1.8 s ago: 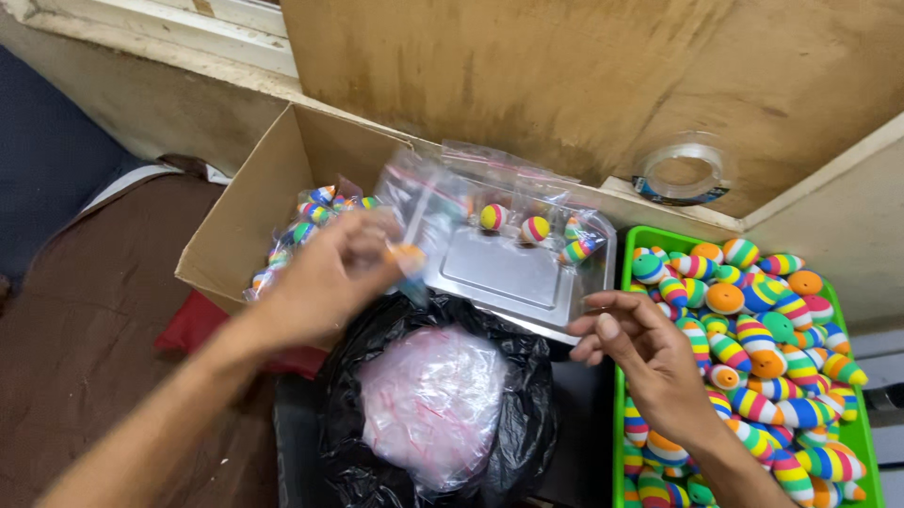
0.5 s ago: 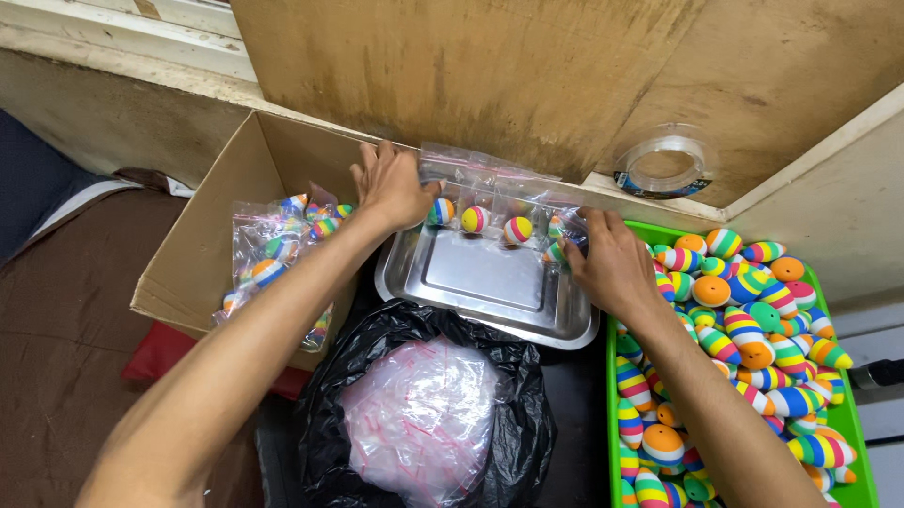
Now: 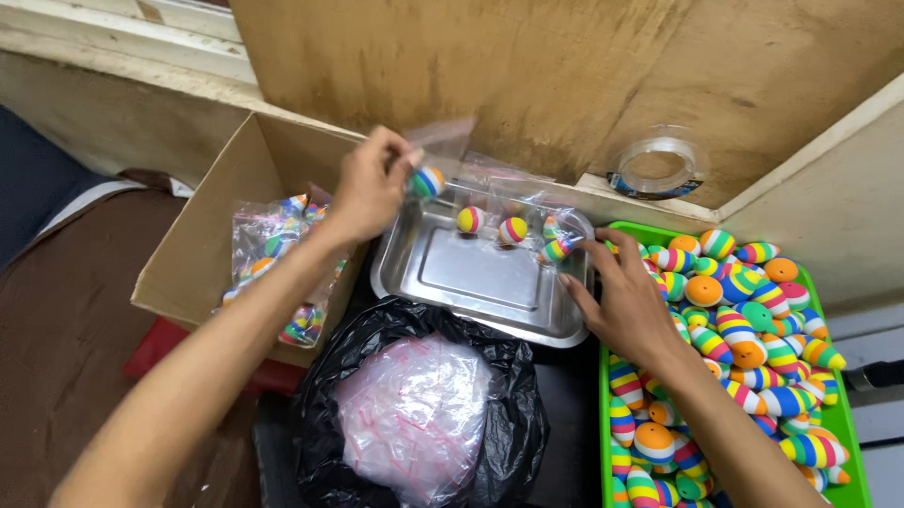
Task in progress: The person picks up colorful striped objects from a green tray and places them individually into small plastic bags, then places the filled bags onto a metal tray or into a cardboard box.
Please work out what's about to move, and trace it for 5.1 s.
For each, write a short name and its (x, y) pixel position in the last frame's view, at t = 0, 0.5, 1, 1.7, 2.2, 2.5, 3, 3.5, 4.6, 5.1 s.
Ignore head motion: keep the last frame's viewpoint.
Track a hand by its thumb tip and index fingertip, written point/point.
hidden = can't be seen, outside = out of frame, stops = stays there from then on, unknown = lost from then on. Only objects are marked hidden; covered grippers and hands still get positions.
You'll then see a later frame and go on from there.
bagged blue-green striped ball: (427, 181) (283, 227) (293, 288) stops
bagged yellow-pink striped ball: (470, 220) (470, 220) (470, 220) (468, 220) (401, 184) (307, 172) (297, 200) stops
bagged yellow-pink striped ball: (511, 230) (511, 230) (511, 230) (511, 230) (511, 230) (511, 230) (511, 230) (511, 230) (513, 244) (317, 158)
left hand: (412, 158)/(406, 154) (248, 201)/(267, 179) (299, 272)/(289, 219) (471, 206)/(460, 209) (391, 176)/(395, 182) (264, 185)/(294, 170) (271, 212)/(275, 204) (322, 233)/(301, 230) (508, 226)/(491, 221) (291, 182)/(304, 172)
right hand: (567, 280)/(579, 240) (585, 335)/(585, 297) (569, 339)/(568, 302) (568, 343)/(571, 307) (568, 345)/(571, 308) (567, 345)/(570, 309) (567, 344)/(568, 312) (569, 346)/(570, 315) (563, 353)/(570, 325) (560, 355)/(564, 325)

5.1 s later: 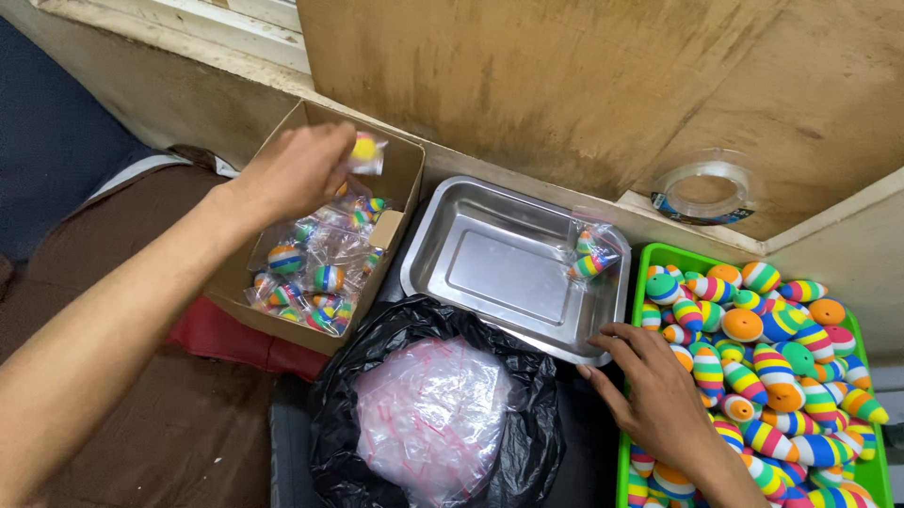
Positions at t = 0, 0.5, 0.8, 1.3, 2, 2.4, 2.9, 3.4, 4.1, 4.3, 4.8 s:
bagged yellow-pink striped ball: (363, 148) (365, 184) (365, 200) stops
bag of small striped floats: (590, 255) (590, 255) (590, 255) (590, 255) (588, 257) (490, 203) (333, 193) (320, 190) stops
metal tray: (513, 271) (513, 271) (513, 271) (513, 271) (513, 271) (513, 271) (513, 271) (514, 269) (518, 272) (541, 271) (559, 256)
black plastic bag of zip bags: (434, 412) (434, 412) (434, 412) (434, 412) (434, 412) (434, 412) (434, 412) (434, 412) (439, 410) (446, 410) (481, 380)
left hand: (335, 169)/(348, 160) (343, 222)/(368, 204) (355, 202)/(360, 178) (597, 269)/(554, 220) (601, 272)/(591, 255) (511, 201)/(505, 189) (325, 220)/(313, 181) (363, 384)/(361, 315) (358, 465)/(353, 438) (379, 481)/(380, 424) (489, 486)/(433, 389)
right hand: (585, 371)/(592, 341) (585, 370)/(592, 339) (587, 368)/(595, 340) (589, 370)/(597, 343) (585, 372)/(594, 345) (583, 374)/(592, 345) (575, 374)/(580, 345) (580, 362)/(562, 347) (576, 355)/(577, 347) (596, 368)/(597, 360) (631, 377)/(625, 363)

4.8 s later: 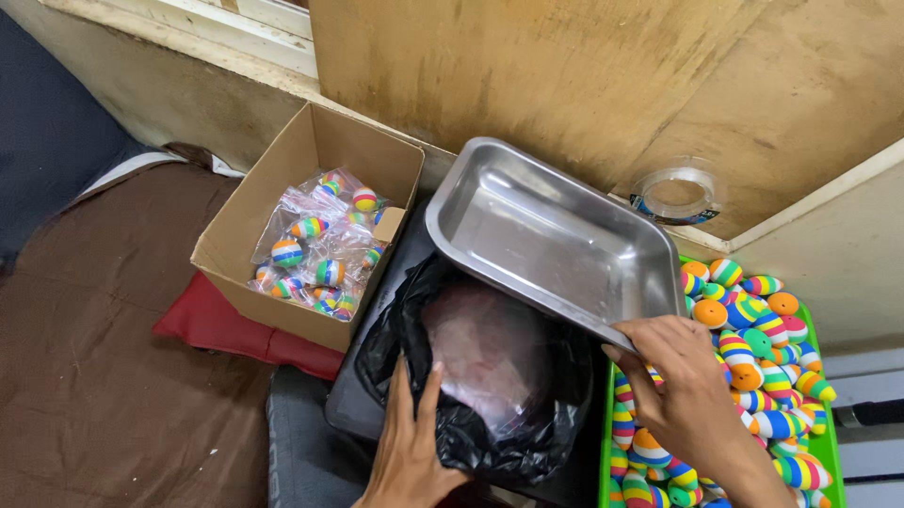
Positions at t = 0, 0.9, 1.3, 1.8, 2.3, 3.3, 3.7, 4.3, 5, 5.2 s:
metal tray: (551, 247) (343, 158) stops
black plastic bag of zip bags: (477, 364) (495, 335) (495, 334) (495, 333) (493, 335) (531, 270) stops
left hand: (484, 463)/(434, 371) (494, 440)/(454, 343) (489, 445)/(454, 343) (488, 444)/(453, 343) (499, 426)/(459, 332) (527, 385)/(486, 301) (625, 329)/(622, 302) (555, 283)/(566, 266) (557, 285)/(566, 284) (591, 283)/(600, 282)
right hand: (613, 353)/(608, 341) (407, 245)/(396, 240) (398, 245)/(384, 242) (385, 242)/(377, 235) (446, 256)/(466, 214) (747, 375)/(745, 366) (734, 331)/(731, 328) (707, 315)/(714, 303) (642, 316)/(646, 292) (619, 322)/(633, 287)

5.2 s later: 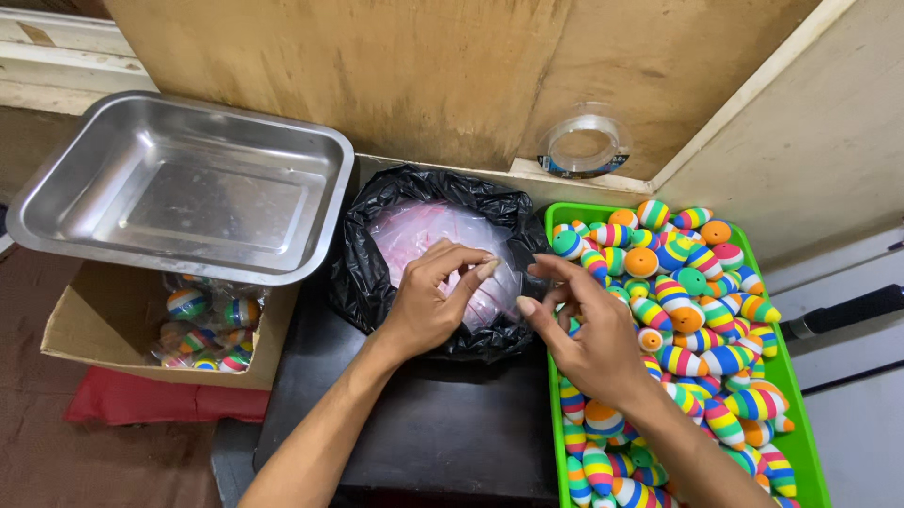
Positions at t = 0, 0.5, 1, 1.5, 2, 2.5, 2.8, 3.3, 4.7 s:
small clear zip bag: (487, 284) (531, 303) (527, 308) (520, 308) (528, 309) (525, 308) (517, 303) (520, 304) (491, 283)
left hand: (490, 267)/(499, 264) (513, 290)/(519, 282) (524, 307)/(520, 275) (528, 308)/(524, 284) (528, 300)/(536, 308) (523, 297)/(532, 302) (528, 305)/(527, 275) (537, 334)/(530, 272) (510, 288)/(505, 250)
right hand: (529, 302)/(535, 261) (558, 284)/(549, 273) (552, 305)/(537, 274) (545, 306)/(538, 297) (564, 294)/(556, 309) (548, 301)/(545, 295) (556, 302)/(545, 309) (544, 327)/(524, 297) (572, 293)/(573, 276)

